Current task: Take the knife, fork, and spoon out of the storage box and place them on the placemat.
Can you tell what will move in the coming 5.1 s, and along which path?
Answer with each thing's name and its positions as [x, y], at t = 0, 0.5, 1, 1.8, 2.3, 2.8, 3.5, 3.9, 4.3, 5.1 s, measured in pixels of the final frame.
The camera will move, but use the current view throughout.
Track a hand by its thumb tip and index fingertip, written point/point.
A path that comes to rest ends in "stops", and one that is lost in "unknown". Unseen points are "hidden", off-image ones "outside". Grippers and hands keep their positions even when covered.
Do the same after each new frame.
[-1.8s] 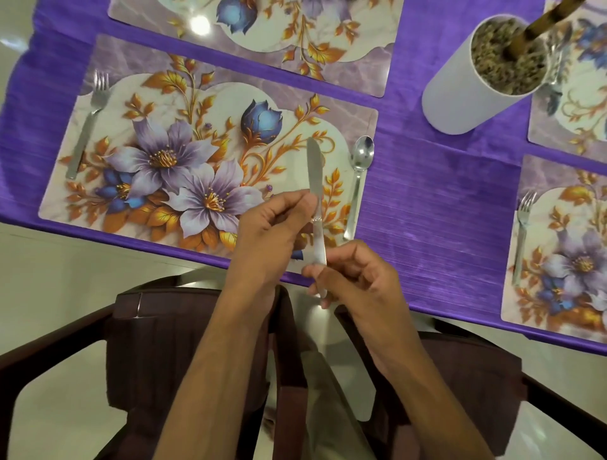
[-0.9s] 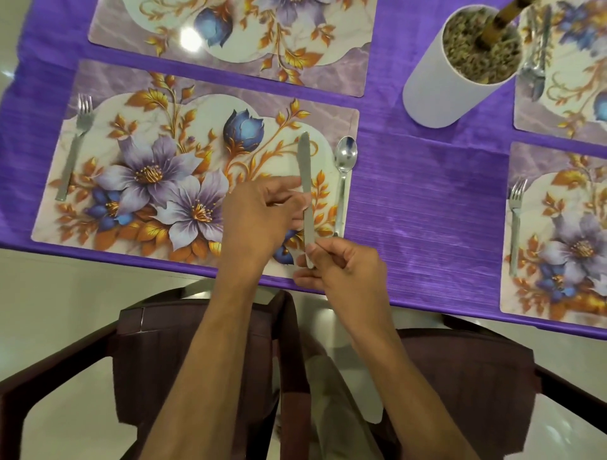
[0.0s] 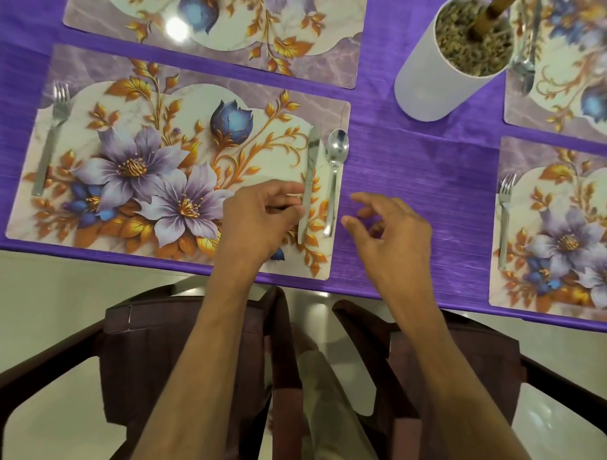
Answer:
left hand: [300, 204]/[300, 183] [311, 209]/[307, 178] [306, 206]/[307, 174] [309, 208]/[306, 178] [297, 211]/[296, 185] outside unknown
right hand: [350, 214]/[359, 192] [337, 206]/[344, 175] [335, 207]/[344, 175] [333, 209]/[342, 176] [344, 206]/[350, 177] [365, 426]/[351, 344] unknown

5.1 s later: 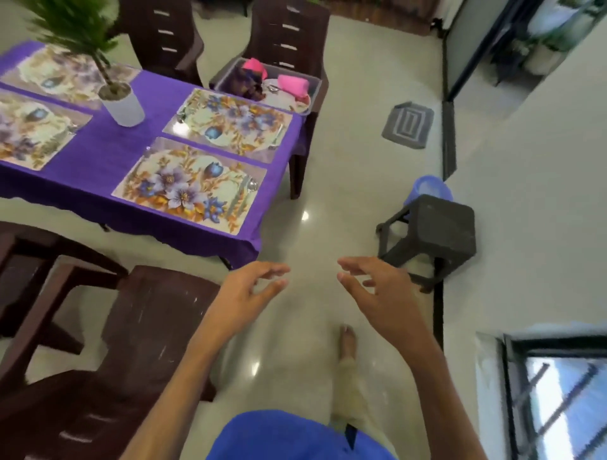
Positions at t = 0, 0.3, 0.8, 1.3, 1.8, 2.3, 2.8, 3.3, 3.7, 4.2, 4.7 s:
steel table knife: hidden hidden hidden hidden hidden [281, 95] [281, 95] [272, 104] [268, 108] [260, 87] [254, 47]
steel fork: hidden hidden hidden hidden [286, 56] [286, 56] [286, 56] [286, 56] [288, 78] [291, 82] [272, 1]
steel spoon: hidden hidden [272, 89] [272, 89] [272, 89] [276, 88] [285, 60] [284, 66] [298, 80] [291, 88] [274, 30]
left hand: [285, 282]/[287, 271] [297, 174]/[295, 168] [266, 92]/[265, 89] [262, 49]/[259, 50] [263, 64]/[260, 65] [270, 77]/[268, 79] [283, 80]/[278, 93] [278, 97]/[268, 99] [272, 101]/[263, 103] [257, 76]/[260, 81] [255, 36]/[255, 38]
right hand: [341, 273]/[339, 260] [346, 153]/[341, 151] [299, 63]/[295, 64] [292, 44]/[289, 48] [269, 78]/[273, 79] [272, 88]/[274, 89] [283, 65]/[281, 66] [284, 69]/[285, 73] [295, 91]/[285, 96] [294, 97]/[291, 102] [273, 40]/[275, 38]

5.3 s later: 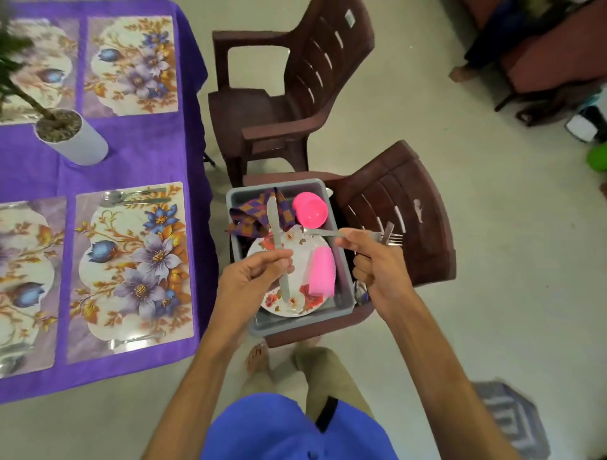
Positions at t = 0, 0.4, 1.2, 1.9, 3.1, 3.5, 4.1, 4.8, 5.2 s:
steel table knife: [279, 248] [342, 207] [497, 140] [448, 45] [233, 28] [206, 50] [133, 100] [133, 110] [126, 71]
steel fork: [353, 235] [441, 198] [564, 114] outside outside outside [127, 69] [134, 101] [133, 97]
steel spoon: [374, 264] [444, 230] [557, 128] [504, 1] outside outside [132, 57] [137, 48] [140, 43]
left hand: [283, 263]/[288, 252] [361, 223]/[360, 211] [519, 135]/[510, 133] [469, 44]/[461, 46] [248, 17]/[242, 22] [220, 36]/[215, 46] [138, 90]/[135, 96] [136, 102]/[134, 107] [130, 68]/[127, 68]
right hand: [350, 237]/[341, 239] [415, 198]/[405, 198] [524, 117]/[520, 128] outside/[475, 10] outside outside [128, 74]/[130, 72] [129, 96]/[136, 98] [122, 59]/[120, 62]

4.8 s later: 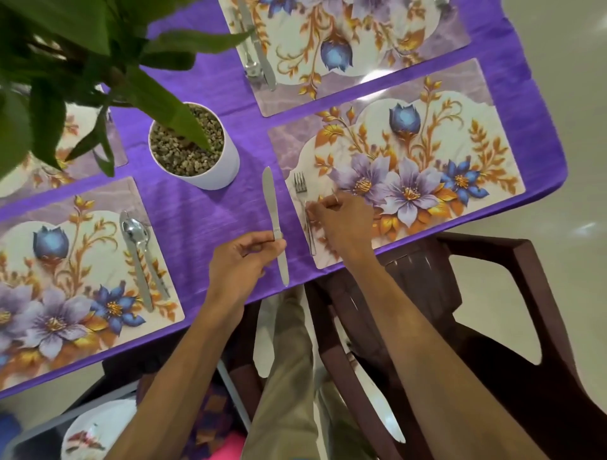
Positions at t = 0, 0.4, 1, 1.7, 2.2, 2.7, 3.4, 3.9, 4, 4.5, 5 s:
steel table knife: [276, 227] [335, 206] [410, 136] [461, 141] [465, 136] [478, 133] [485, 129] stops
steel spoon: [383, 221] [392, 230] [467, 217] [513, 210] [508, 195] [511, 192] [518, 160] [537, 132] [530, 123] [491, 138] [489, 127]
left hand: [283, 238]/[277, 232] [337, 219]/[338, 213] [412, 153]/[411, 150] [403, 179]/[401, 142] [405, 180]/[401, 144] [405, 180]/[400, 143] [443, 156]/[439, 122] stops
right hand: [313, 201]/[317, 210] [349, 203]/[345, 197] [433, 187]/[429, 182] [486, 160]/[494, 157] [484, 140]/[483, 140] [497, 140]/[500, 143] [515, 126]/[506, 143] [564, 124]/[549, 130] [555, 125]/[548, 126] [504, 139]/[504, 137] [497, 151]/[506, 148]

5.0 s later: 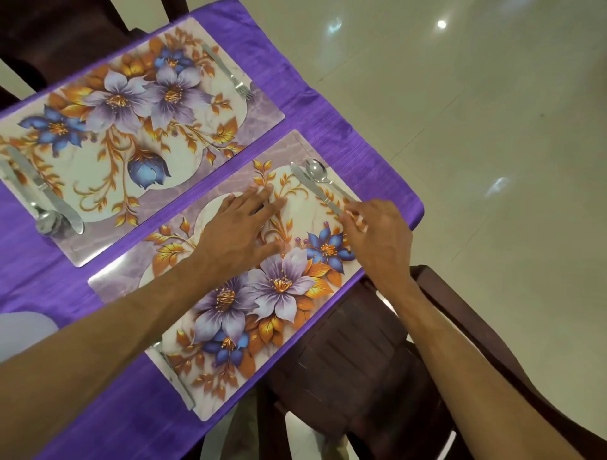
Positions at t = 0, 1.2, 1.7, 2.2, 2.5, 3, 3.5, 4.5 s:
left hand: [287, 242]/[281, 197] [290, 244]/[281, 196] [244, 298]/[242, 259] outside outside unknown
right hand: [345, 213]/[354, 205] [351, 222]/[360, 220] [491, 288]/[485, 274] outside outside unknown

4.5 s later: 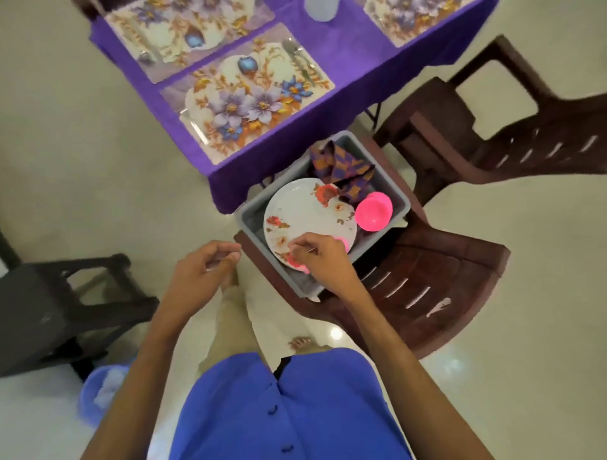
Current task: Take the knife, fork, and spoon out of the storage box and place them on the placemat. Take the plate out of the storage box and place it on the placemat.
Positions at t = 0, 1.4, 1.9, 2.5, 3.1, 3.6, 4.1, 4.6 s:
stack of white floral plates: [309, 223] [309, 223] [309, 220] [309, 220] [308, 222] [312, 221] [288, 194] [263, 192]
stack of pink tumblers: [340, 247] [340, 247] [340, 247] [340, 247] [340, 247] [326, 262] [334, 243] [342, 251]
left hand: [236, 255]/[242, 250] [271, 219]/[272, 210] [273, 223]/[265, 212] [276, 216]/[269, 210] [279, 218]/[270, 211] [288, 208]/[284, 201] [269, 185]/[265, 178] [231, 176]/[232, 176]
right hand: [294, 249]/[290, 249] [345, 226]/[341, 225] [351, 229]/[359, 222] [347, 232]/[352, 225] [342, 236]/[353, 230] [344, 235]/[351, 232] [348, 228]/[352, 226] [310, 210]/[311, 218]

